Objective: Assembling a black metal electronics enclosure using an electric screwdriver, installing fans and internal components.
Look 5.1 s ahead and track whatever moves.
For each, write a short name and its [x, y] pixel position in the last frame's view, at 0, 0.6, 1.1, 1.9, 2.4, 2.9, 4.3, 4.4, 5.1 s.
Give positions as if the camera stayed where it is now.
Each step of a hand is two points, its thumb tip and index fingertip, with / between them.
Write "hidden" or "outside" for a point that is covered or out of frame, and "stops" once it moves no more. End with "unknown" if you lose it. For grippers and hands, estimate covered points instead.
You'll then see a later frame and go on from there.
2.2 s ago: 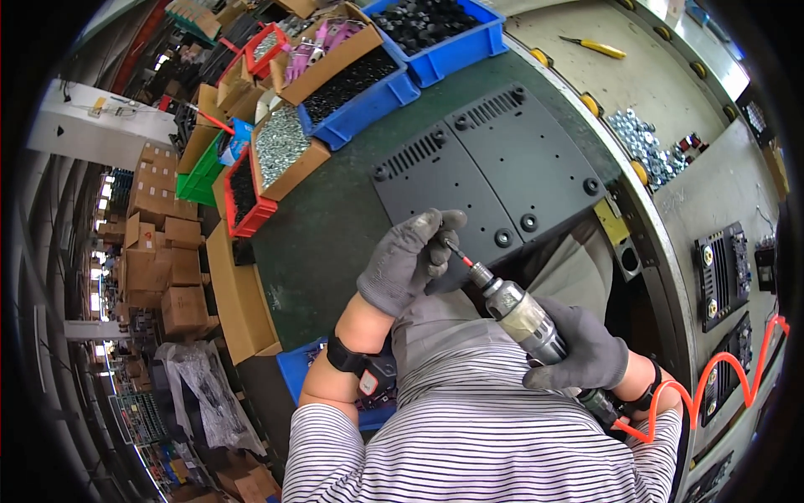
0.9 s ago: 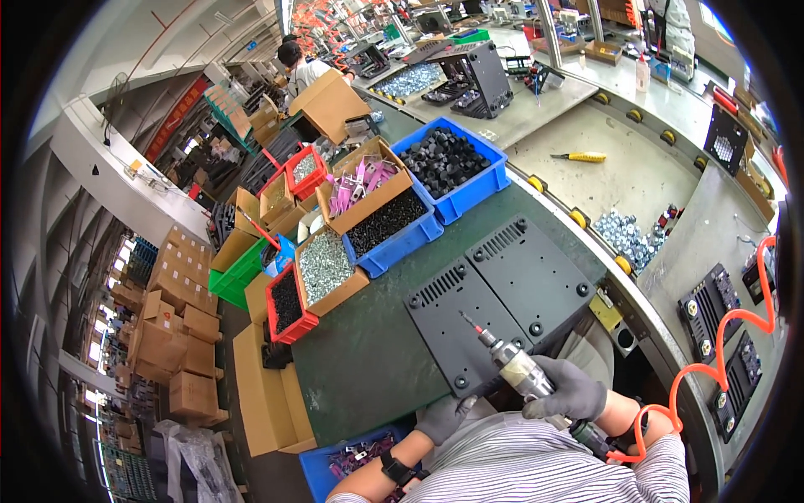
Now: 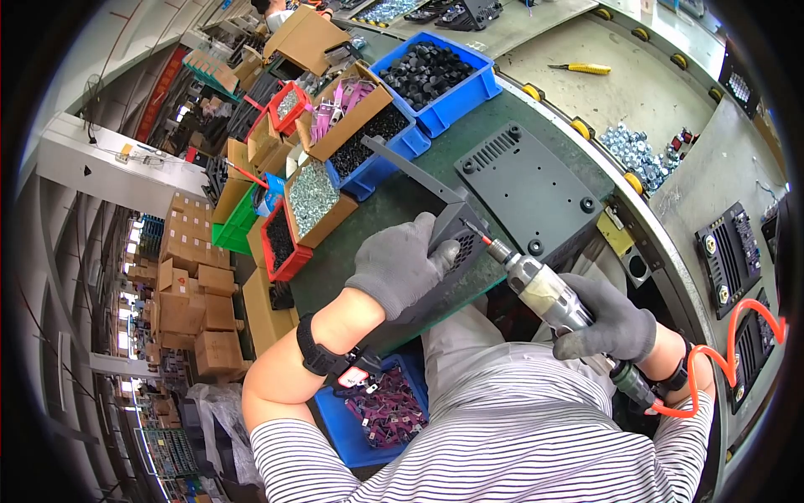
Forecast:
electric screwdriver with orange coiled cord: [553, 299] [542, 288] [537, 285] [670, 306] [659, 253] stops
black L-shaped metal enclosure panel: [440, 226] [441, 219] [442, 217] [430, 247] [421, 253] [439, 245] [412, 249] [415, 249] [432, 234]
black L-shaped metal enclosure panel: [530, 191] [530, 191] [530, 191] [530, 191] [530, 191] [533, 209] [507, 177] stops
left hand: [456, 248]/[427, 237] [455, 247]/[428, 240] [455, 250]/[430, 238] [428, 344]/[422, 310] [340, 299]/[322, 283] [401, 294]/[365, 284] [428, 309]/[410, 287] [428, 310]/[409, 288] [441, 305]/[422, 295]
right hand: [556, 360]/[544, 306] [551, 351]/[540, 298] [548, 341]/[539, 291] [660, 301]/[657, 310] [649, 287]/[628, 293] [585, 251]/[562, 247] [764, 146]/[757, 140] [741, 149]/[739, 143] [678, 157]/[671, 141]

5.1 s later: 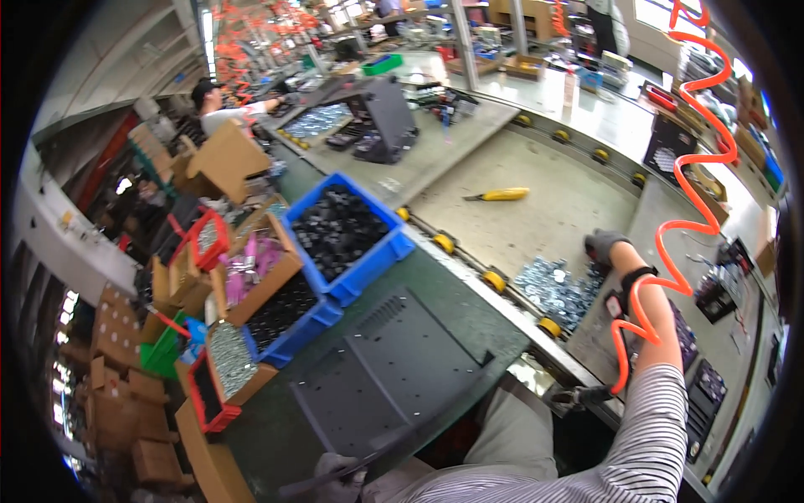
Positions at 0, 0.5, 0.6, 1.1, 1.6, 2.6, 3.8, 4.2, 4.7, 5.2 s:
black L-shaped metal enclosure panel: [352, 409] [347, 417] [348, 419] [355, 469] [355, 469] [355, 469] [355, 469] [355, 469] [355, 469] [303, 454]
black L-shaped metal enclosure panel: [421, 352] [421, 352] [421, 352] [421, 352] [421, 352] [429, 354] [447, 366] [423, 353] stops
red rocker switch: hidden hidden [714, 265] [643, 329] [496, 404] [456, 389] [460, 353] [465, 381] stops
red rocker switch: hidden hidden hidden hidden outside hidden hidden [394, 385] [380, 488] [363, 476]
left hand: [370, 469]/[350, 457] [365, 468]/[347, 458] [358, 481]/[336, 467] [461, 487]/[445, 449] outside/[418, 496] [436, 411]/[416, 388] [452, 365]/[422, 363] [368, 329]/[419, 335] outside/[393, 423] [322, 476]/[308, 455]
right hand: [599, 265]/[591, 249] [675, 243]/[678, 219] [707, 269]/[714, 244] [455, 477]/[433, 464] [504, 425]/[510, 375] [475, 395]/[461, 389] [463, 371]/[466, 332] [425, 435]/[446, 383] [387, 466]/[361, 453] [383, 488]/[378, 470]

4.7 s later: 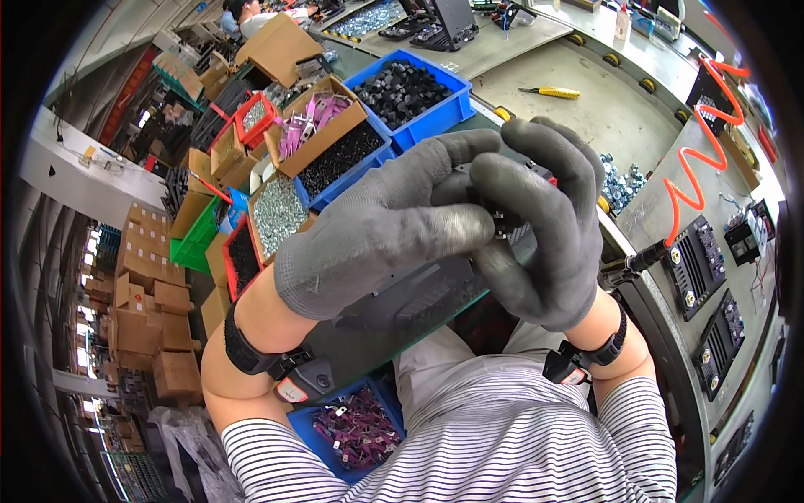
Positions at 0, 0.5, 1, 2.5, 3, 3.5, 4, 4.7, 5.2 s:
black L-shaped metal enclosure panel: [402, 296] [401, 244] [382, 237] [402, 259] [413, 255] [400, 257] stops
red rocker switch: [502, 220] [437, 288] [429, 286] [429, 266] stops
left hand: [492, 217]/[516, 145] [397, 273]/[380, 253] [425, 310]/[394, 278] [370, 316]/[366, 291] [399, 315]/[387, 287] [270, 352]/[267, 348] [274, 319]/[276, 316] [245, 324]/[234, 326] [245, 305]/[242, 314]
right hand: [493, 226]/[493, 158] [453, 312]/[455, 280] [443, 301]/[432, 270] [579, 179]/[559, 176] [586, 181]/[550, 182] [573, 163]/[564, 161] [499, 152]/[499, 152] [483, 166]/[487, 165] [509, 188]/[514, 187]

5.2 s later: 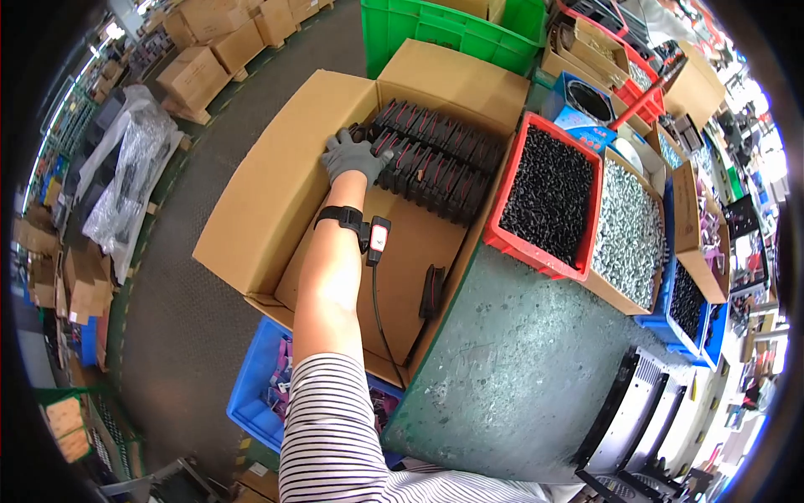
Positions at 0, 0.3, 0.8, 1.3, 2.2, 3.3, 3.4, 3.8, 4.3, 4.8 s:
black square cooling fan: [361, 136] [378, 159] [345, 230] [630, 432] [661, 436] stops
black square cooling fan: hidden hidden [339, 253] [622, 446] [631, 447] stops
small black screws: hidden hidden hidden hidden hidden hidden hidden [670, 291] [685, 260] [701, 289]
left hand: [389, 153]/[365, 148] [388, 171]/[359, 170] [318, 219]/[305, 220] [647, 426]/[620, 419] [687, 309]/[684, 284] [677, 318]/[679, 296] [675, 317]/[673, 292] [671, 301]/[667, 294] [690, 263]/[687, 261] [709, 280]/[708, 287]
right hand: [652, 425]/[646, 415] [642, 445]/[637, 434] [638, 470]/[636, 457] [650, 468]/[651, 447] [647, 479]/[647, 457] [638, 490]/[637, 476] [631, 501]/[626, 488] outside outside outside

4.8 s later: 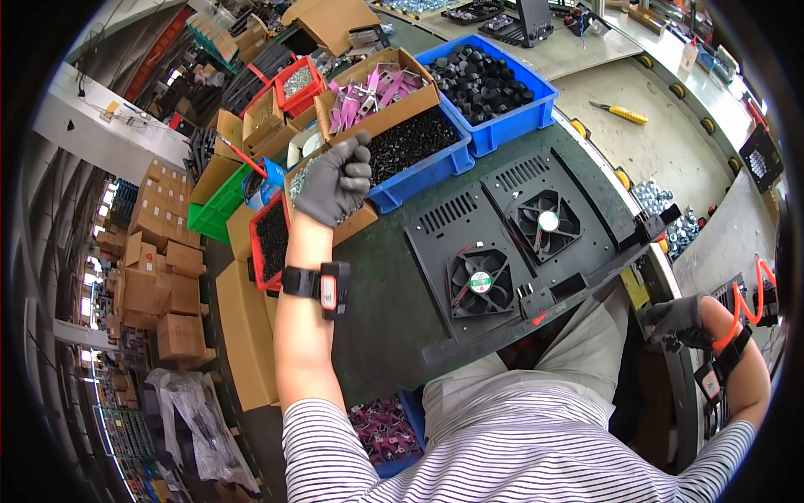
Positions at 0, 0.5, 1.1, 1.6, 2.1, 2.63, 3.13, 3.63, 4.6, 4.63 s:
electric screwdriver with orange coiled cord: [672, 327] [673, 331] [623, 358] [625, 397] [634, 400] [645, 384] [676, 334] [660, 315] stops
black L-shaped metal enclosure panel: [467, 270] [467, 270] [467, 270] [467, 270] [467, 270] [467, 270] [462, 274] [480, 296] stops
black square cooling fan: [546, 223] [546, 223] [546, 223] [546, 223] [546, 223] [546, 223] [546, 223] [546, 223] [596, 260] [596, 259]
small black screws: [356, 151] [357, 259] [460, 292] [564, 323] [575, 325] [590, 303] [629, 247] hidden hidden hidden
left hand: [350, 141]/[365, 135] [353, 252]/[367, 246] [504, 381]/[515, 366] [557, 306]/[569, 319] [572, 309]/[579, 324] [573, 331]/[578, 342] [392, 328]/[392, 342] [489, 229]/[483, 205] [606, 242]/[594, 254] [608, 239]/[596, 252]
right hand: [654, 343]/[646, 328] [659, 336]/[652, 328] [622, 398]/[631, 343] [608, 447]/[607, 386] [610, 449]/[611, 386] [620, 431]/[623, 369] [658, 387]/[656, 326] [660, 382]/[653, 331] [672, 390]/[664, 343] [672, 390]/[664, 344]

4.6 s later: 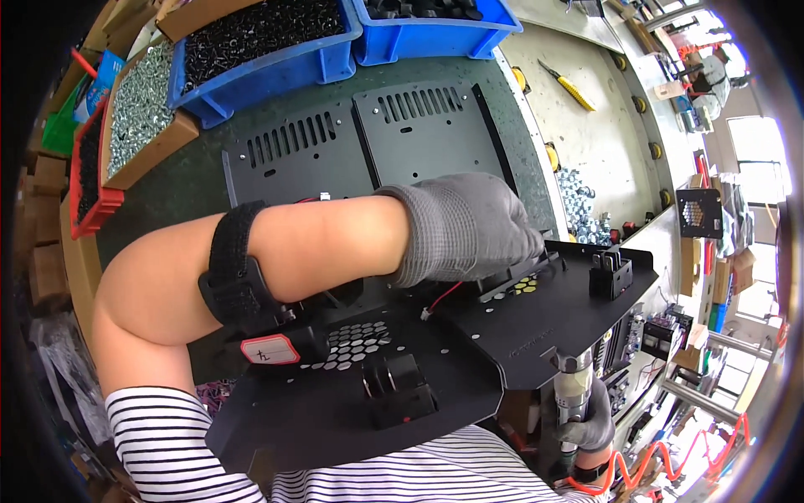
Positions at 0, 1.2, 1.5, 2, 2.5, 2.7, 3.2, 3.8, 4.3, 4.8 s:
electric screwdriver with orange coiled cord: [573, 384] [567, 373] [589, 387] [495, 437] [471, 462] [491, 467] [506, 469] [506, 408] [492, 397] [495, 405]
black L-shaped metal enclosure panel: [471, 182] [471, 182] [471, 182] [471, 182] [471, 182] [471, 182] [471, 182] [487, 221] [496, 236] [519, 258]
small black screws: hidden hidden hidden hidden [345, 363] [438, 403] [522, 480] [495, 321] [481, 303] hidden
left hand: [532, 252]/[503, 254] [482, 182]/[460, 180] [409, 121]/[425, 135] [270, 97]/[367, 112] [296, 356]/[400, 284] [415, 453]/[462, 348] [582, 494]/[537, 424] [486, 325]/[451, 274] [476, 329]/[459, 276] [582, 477]/[615, 410]
right hand: [559, 440]/[554, 374] [546, 435]/[558, 374] [560, 462]/[564, 378] outside/[465, 417] outside/[444, 437] outside/[464, 446] outside/[489, 449] [495, 461]/[494, 398] [484, 454]/[480, 388] [482, 461]/[482, 400]

